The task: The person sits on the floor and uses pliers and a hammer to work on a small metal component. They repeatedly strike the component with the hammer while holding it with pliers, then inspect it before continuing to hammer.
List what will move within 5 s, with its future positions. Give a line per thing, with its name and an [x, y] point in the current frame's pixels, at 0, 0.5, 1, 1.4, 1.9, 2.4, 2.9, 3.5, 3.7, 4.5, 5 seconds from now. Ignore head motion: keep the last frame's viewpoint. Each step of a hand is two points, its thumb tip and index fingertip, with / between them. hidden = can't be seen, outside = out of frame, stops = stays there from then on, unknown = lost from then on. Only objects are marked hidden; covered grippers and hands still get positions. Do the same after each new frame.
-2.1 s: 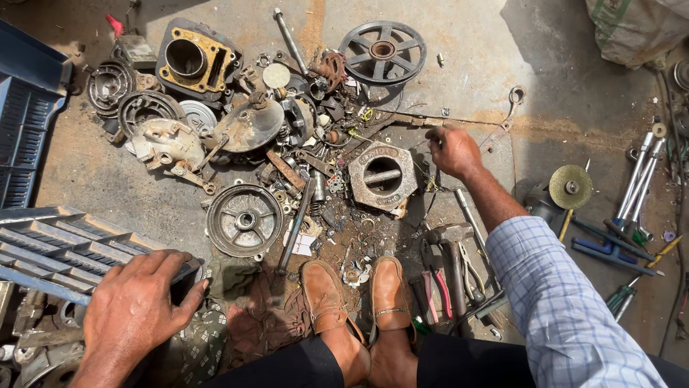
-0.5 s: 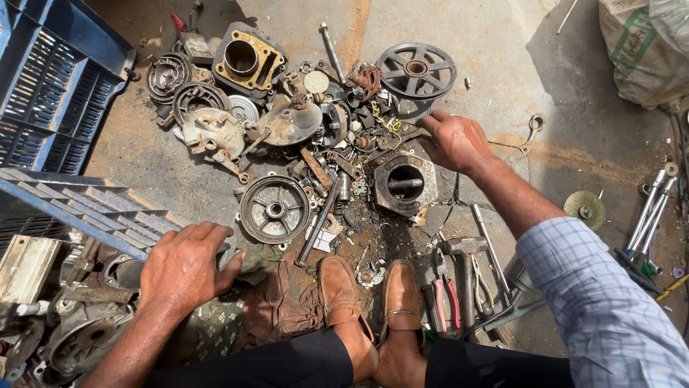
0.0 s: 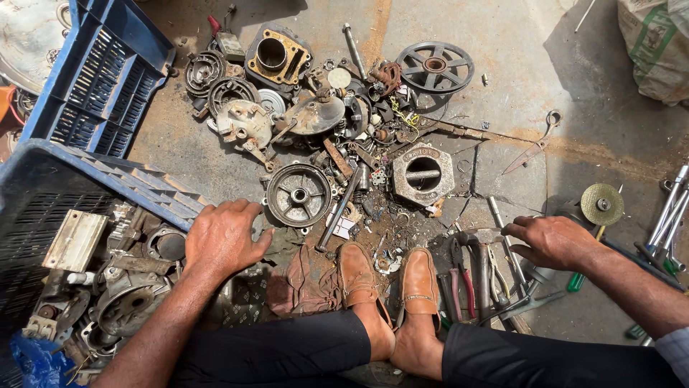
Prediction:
left hand: [268, 233]/[253, 214] [264, 239]/[250, 218] [265, 235]/[250, 214] [314, 235]/[294, 174] [315, 210]/[275, 155] [329, 200]/[288, 148] [341, 134]/[313, 85] [342, 192]/[330, 161] [346, 194]/[334, 166] [346, 197]/[339, 178] [355, 207]/[351, 184]
right hand: [514, 249]/[507, 231] [518, 242]/[513, 222] [573, 217]/[566, 192] [503, 235]/[495, 213] [492, 239]/[486, 218] outside unknown

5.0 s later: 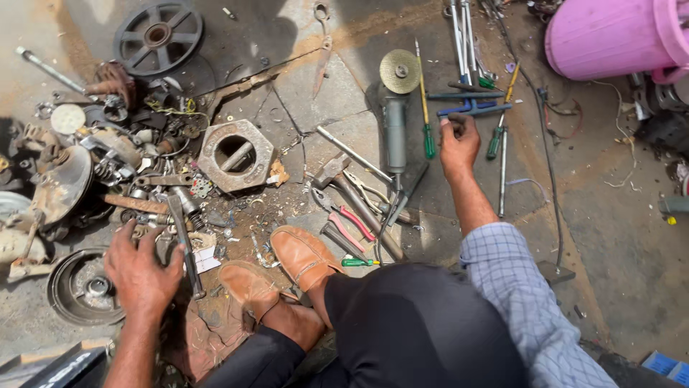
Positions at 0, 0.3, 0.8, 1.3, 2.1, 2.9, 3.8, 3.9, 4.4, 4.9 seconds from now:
rusty scissor blade with ring handle: [324, 52] [324, 52] [324, 52] [324, 52] [324, 52] [319, 62] [281, 119] [274, 134] [224, 162] [224, 171]
left hand: [183, 248]/[159, 230] [73, 273]/[42, 259] [115, 324]/[101, 313] [139, 319]/[124, 304] [138, 316]/[124, 302] [155, 314]/[147, 304] [222, 217]/[212, 198] [220, 189]/[210, 165] [197, 148]/[202, 130] [174, 151]/[186, 134]
right hand: [441, 113]/[448, 109] [460, 139]/[457, 128] [403, 240]/[407, 233] [396, 254]/[387, 227] [324, 129]/[332, 120] [317, 95]/[332, 90] [277, 161]/[266, 164] [273, 184]/[264, 190] [250, 192]/[227, 198] [252, 177]/[230, 194]

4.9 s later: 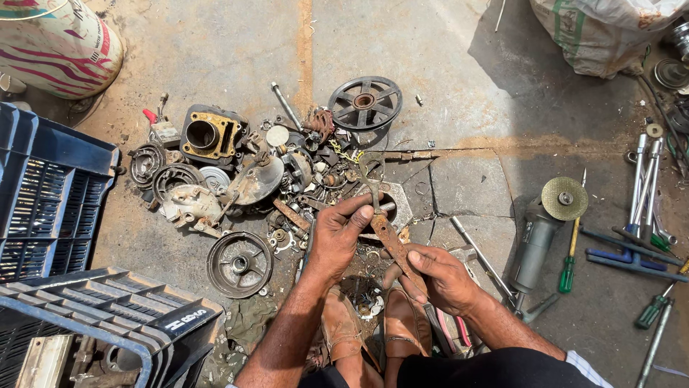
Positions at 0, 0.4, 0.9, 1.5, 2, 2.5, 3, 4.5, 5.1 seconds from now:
rusty scissor blade with ring handle: [386, 232] [388, 232] [389, 218] [388, 223] [373, 227] [373, 225] [374, 225] [390, 253] [383, 245]
red-handled pliers: [452, 329] [452, 329] [452, 329] [452, 329] [452, 329] [452, 329] [452, 329] [439, 288] [439, 295]
left hand: [373, 210]/[381, 197] [374, 209]/[383, 198] [398, 240]/[407, 227] [393, 247]/[402, 234] [367, 254]/[367, 246] [361, 261]/[359, 252] [360, 263]/[360, 253] [387, 284]/[387, 283] [388, 280]/[396, 266]
right hand: [414, 251]/[386, 254] [415, 254]/[386, 256] [398, 265]/[394, 236] [398, 264]/[384, 259] [404, 263]/[403, 263] [426, 258]/[425, 259] [433, 261]/[439, 262] [439, 279]/[444, 272] [438, 311]/[457, 305]

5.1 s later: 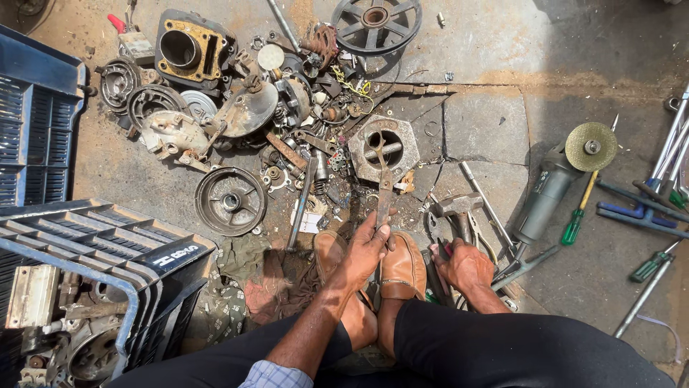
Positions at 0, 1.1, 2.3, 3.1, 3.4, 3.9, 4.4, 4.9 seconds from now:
rusty scissor blade with ring handle: [384, 189] [394, 160] [407, 188] [404, 196] [412, 193] [410, 199] [412, 201] [403, 193]
red-handled pliers: [439, 242] [416, 226] [388, 225] [372, 235] [360, 235] [353, 234] stops
left hand: [388, 226]/[397, 211] [397, 201]/[388, 183] [401, 232]/[389, 210] [373, 255]/[366, 218] [357, 254]/[354, 215] [349, 245]/[344, 217] [352, 242]/[342, 213] [343, 243]/[333, 212]
right hand: [435, 257]/[454, 252] [413, 247]/[415, 212] [395, 276]/[398, 222] [436, 205]/[419, 191] [454, 197]/[426, 177] [451, 183]/[434, 179] [443, 192]/[429, 183] [432, 187]/[421, 179]

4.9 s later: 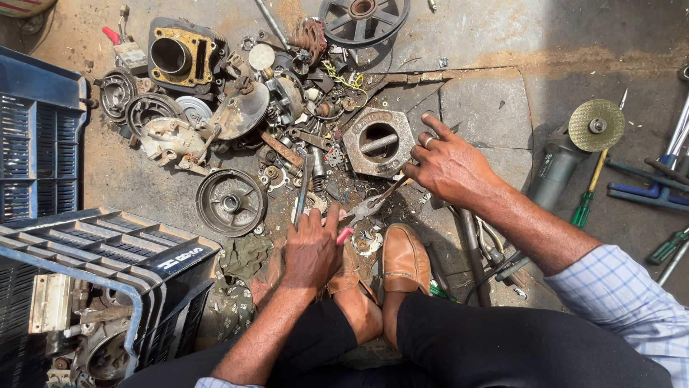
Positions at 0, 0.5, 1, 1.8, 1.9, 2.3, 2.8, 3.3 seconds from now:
rusty scissor blade with ring handle: [398, 184] [359, 161] [349, 155] [344, 151] [346, 149] [349, 149] [354, 133] [324, 146]
red-handled pliers: [349, 223] [335, 205] [331, 199] [324, 200] [324, 198] [322, 197] [320, 201] [304, 207]
metal hammer: [466, 232] [466, 232] [465, 227] [463, 228] [463, 230] [471, 214] [599, 168] [462, 274]
left hand: [342, 238]/[329, 207] [328, 226]/[316, 215] [335, 219]/[309, 196] [325, 220]/[302, 202] [326, 221]/[299, 200] [318, 223]/[299, 202] [319, 229]/[297, 209] [312, 234]/[291, 219]
right hand: [426, 176]/[415, 169] [430, 183]/[432, 160] [456, 234]/[484, 223] [465, 231]/[469, 232] [463, 233]/[461, 232] [456, 226]/[462, 227] [538, 173]/[546, 173] [429, 275]/[438, 269]

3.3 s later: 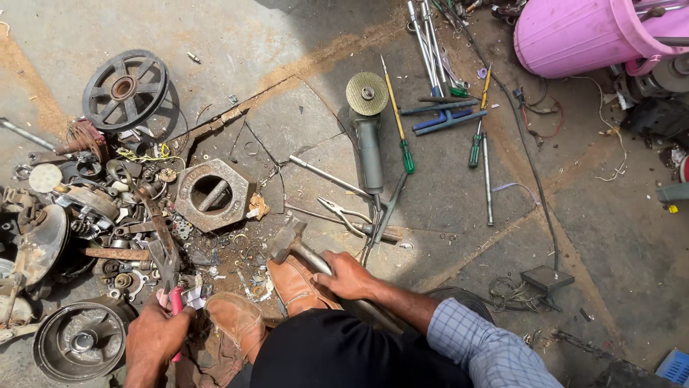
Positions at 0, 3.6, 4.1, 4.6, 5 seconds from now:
rusty scissor blade with ring handle: [157, 221] hidden [201, 237] [192, 225] [192, 225]
red-handled pliers: [170, 289] hidden [209, 300] [193, 281] [188, 278]
metal hammer: [315, 263] [314, 230] stops
grey angle grinder: [368, 140] [374, 100] [381, 97] stops
right hand: [314, 276]/[321, 266] [660, 240]/outside [377, 227]/[364, 212] [273, 183]/[275, 171] [308, 219]/[329, 211]

